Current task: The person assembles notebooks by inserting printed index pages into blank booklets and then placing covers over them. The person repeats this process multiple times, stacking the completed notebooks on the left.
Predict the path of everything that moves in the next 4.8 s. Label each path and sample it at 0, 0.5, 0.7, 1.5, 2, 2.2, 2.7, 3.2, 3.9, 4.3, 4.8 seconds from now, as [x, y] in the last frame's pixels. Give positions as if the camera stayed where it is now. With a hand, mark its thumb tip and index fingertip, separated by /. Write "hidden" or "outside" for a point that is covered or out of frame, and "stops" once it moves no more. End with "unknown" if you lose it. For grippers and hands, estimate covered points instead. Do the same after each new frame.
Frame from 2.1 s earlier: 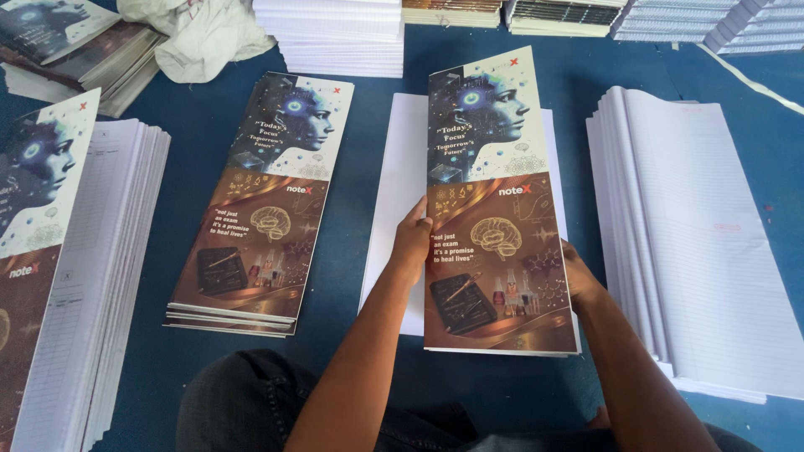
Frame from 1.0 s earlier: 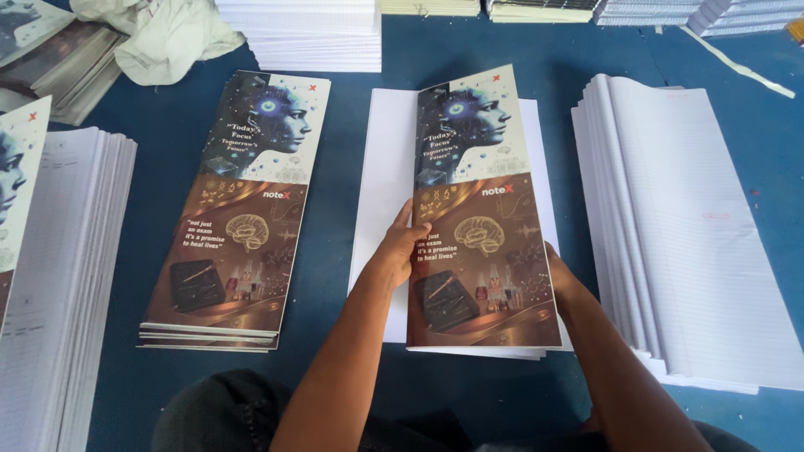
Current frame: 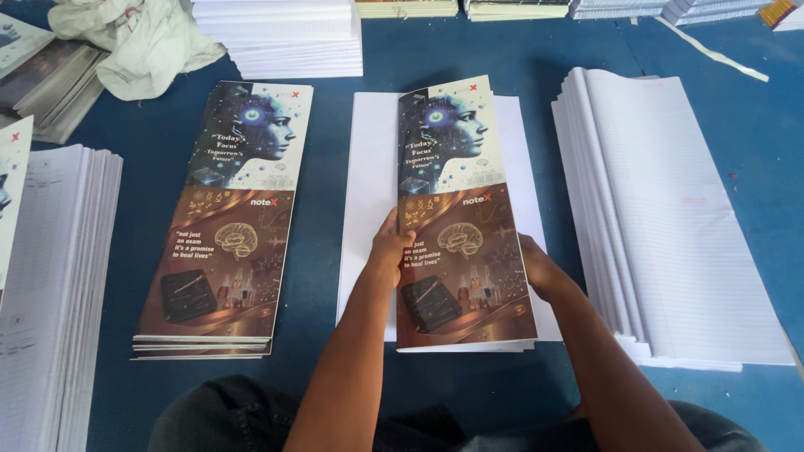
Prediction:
notebook with printed noteX cover: [460, 211] [459, 212] [459, 212] [455, 213] [427, 216] [400, 209] [246, 186] outside outside outside outside
left hand: [414, 234]/[401, 206] [414, 233]/[400, 207] [414, 233]/[399, 208] [415, 249]/[411, 232] [385, 250]/[381, 231] [359, 246]/[357, 224] [191, 241]/[194, 213] outside outside outside outside
right hand: [495, 256]/[486, 248] [522, 224]/[516, 217] [499, 234]/[490, 242] [488, 249]/[488, 251] [461, 250]/[463, 248] [434, 250]/[437, 245] [285, 237]/[289, 235] [59, 320]/[70, 292] outside outside outside

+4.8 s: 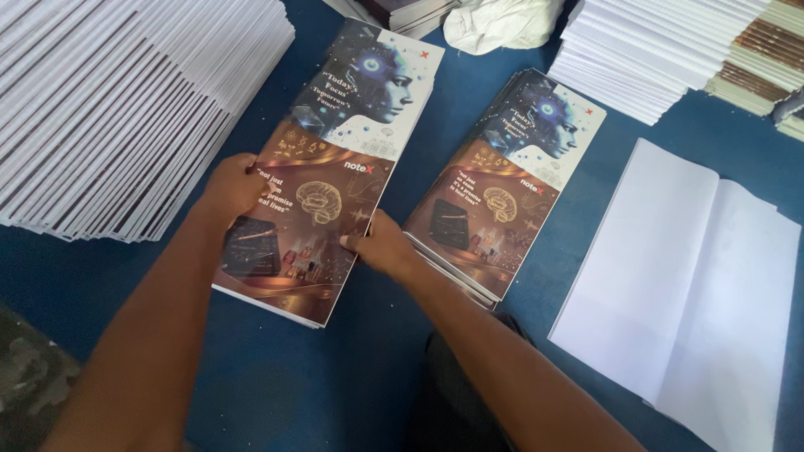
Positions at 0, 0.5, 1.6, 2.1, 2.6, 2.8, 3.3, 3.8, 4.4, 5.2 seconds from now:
left hand: [270, 186]/[270, 171] [272, 188]/[271, 178] [265, 183]/[259, 174] [270, 177]/[259, 155] [297, 175]/[287, 159] [338, 150]/[330, 142] [495, 159]/[503, 161] [611, 241]/[617, 240] [602, 302]/[593, 287] [590, 309]/[578, 292]
right hand: [343, 238]/[353, 223] [345, 239]/[368, 218] [338, 240]/[375, 201] [338, 241]/[376, 209] [399, 199]/[413, 175] [453, 185]/[463, 166] [575, 218]/[587, 200] [680, 291]/[693, 273] [686, 404]/[713, 361] [722, 438]/[704, 379]

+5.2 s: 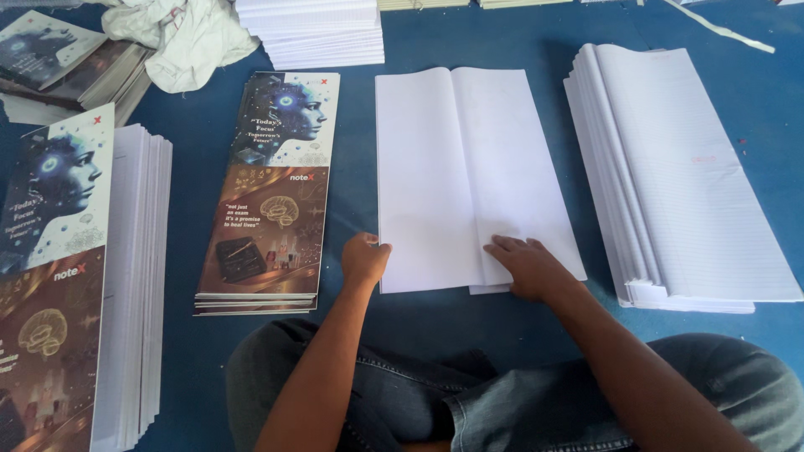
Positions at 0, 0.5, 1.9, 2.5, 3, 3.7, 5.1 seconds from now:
left hand: [385, 247]/[374, 238] [387, 249]/[380, 237] [405, 238]/[407, 243] [413, 232]/[414, 243] [411, 233]/[409, 245] [386, 219]/[389, 228] [401, 265]/[393, 256]
right hand: [519, 281]/[487, 245] [484, 284]/[473, 246] [437, 290]/[441, 265] [436, 277]/[437, 276] [435, 273]/[440, 272] [448, 257]/[448, 263] [638, 212]/[664, 188]

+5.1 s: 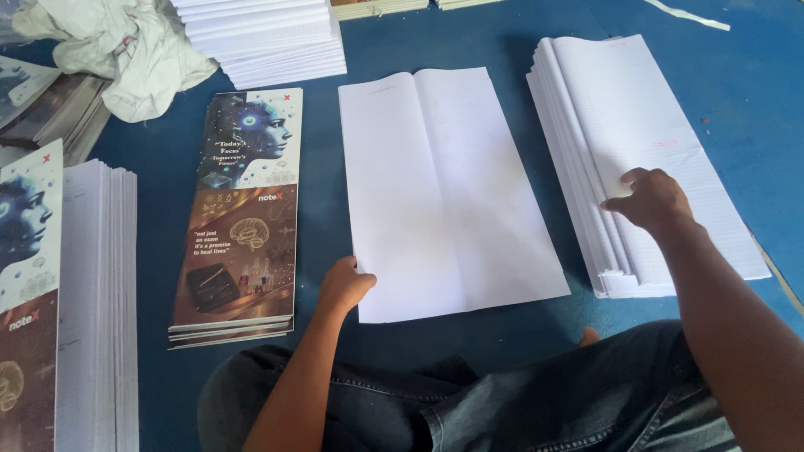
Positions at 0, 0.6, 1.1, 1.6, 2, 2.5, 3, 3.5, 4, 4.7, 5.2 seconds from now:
folded booklet of ruled pages: [641, 153] [646, 152] [634, 154] [622, 155] [621, 153] [615, 157] [599, 157] [600, 154] [594, 150] [510, 157] [500, 159]
left hand: [371, 279]/[364, 270] [350, 251]/[349, 231] [463, 248]/[464, 238] [579, 234]/[560, 230] [587, 235]/[560, 229] [567, 233]/[557, 230] [540, 229]/[536, 230] [535, 233]/[532, 231] [495, 242]/[490, 237] [385, 262]/[343, 251] [403, 275]/[364, 240]
right hand: [603, 207]/[627, 181] [607, 208]/[624, 183] [583, 206]/[604, 195] [608, 191]/[637, 182] [623, 189]/[666, 190] [620, 193]/[658, 199] [615, 180]/[641, 203] [617, 176]/[624, 176] [615, 172]/[622, 157] [540, 175]/[547, 153] [528, 180]/[535, 162]

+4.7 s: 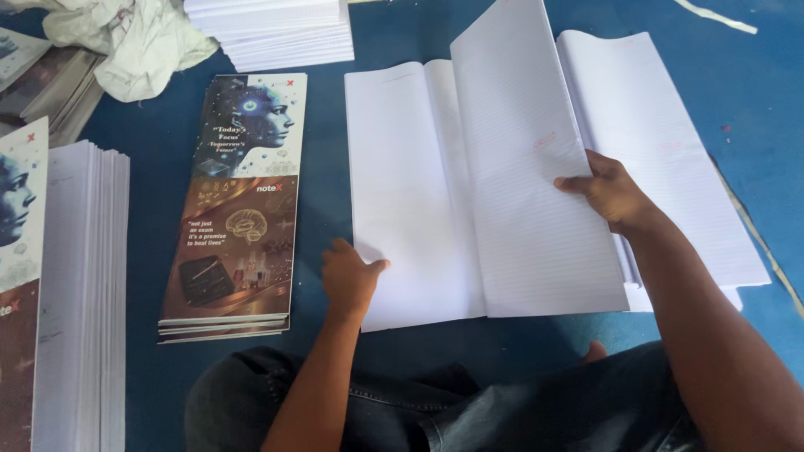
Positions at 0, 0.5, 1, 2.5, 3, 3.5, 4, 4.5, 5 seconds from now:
white printed index sheet: [446, 191] [443, 186] [444, 183] [440, 187] [437, 187] [430, 184] [464, 166] [496, 180] [491, 168]
folded booklet of ruled pages: [530, 163] [519, 165] [515, 165] [514, 173] [513, 171] [509, 164] [511, 161] [514, 82] hidden
left hand: [388, 263]/[344, 249] [407, 277]/[367, 239] [408, 276]/[369, 243] [370, 270]/[327, 242] [374, 254]/[373, 245] [398, 231]/[400, 208] [484, 204]/[487, 208] [446, 227]/[422, 211] [434, 237]/[446, 237]
right hand: [559, 182]/[567, 158] [544, 186]/[553, 166] [538, 185]/[544, 167] [538, 188]/[544, 169] [536, 185]/[543, 164] [532, 180]/[540, 162] [524, 180]/[527, 162] stops

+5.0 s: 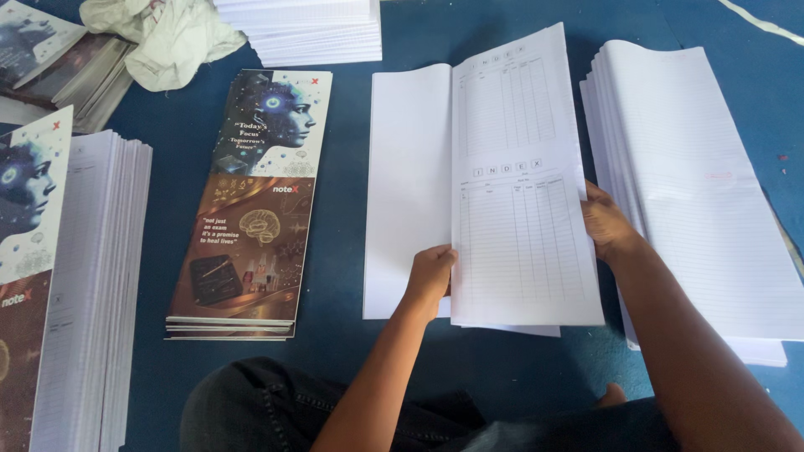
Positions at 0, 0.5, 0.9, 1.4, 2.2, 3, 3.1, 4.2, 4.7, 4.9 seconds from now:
white printed index sheet: [519, 185] [516, 191] [517, 184] [507, 181] [500, 178] [498, 176] [497, 176] [496, 178] [488, 188] [482, 197]
left hand: [454, 252]/[467, 253] [447, 228]/[460, 231] [452, 215]/[452, 198] [434, 188]/[442, 175] [428, 188]/[435, 176] [427, 186]/[434, 174] [427, 186]/[434, 174] [435, 186]/[446, 191] [446, 199]/[451, 204] [444, 206]/[447, 208]
right hand: [552, 195]/[556, 182] [548, 196]/[549, 184] [549, 194]/[551, 178] [542, 189]/[536, 179] [538, 187]/[535, 177] [534, 193]/[534, 179] [535, 193]/[533, 178] [530, 194]/[529, 181] [528, 197]/[525, 187] [517, 203]/[516, 193]

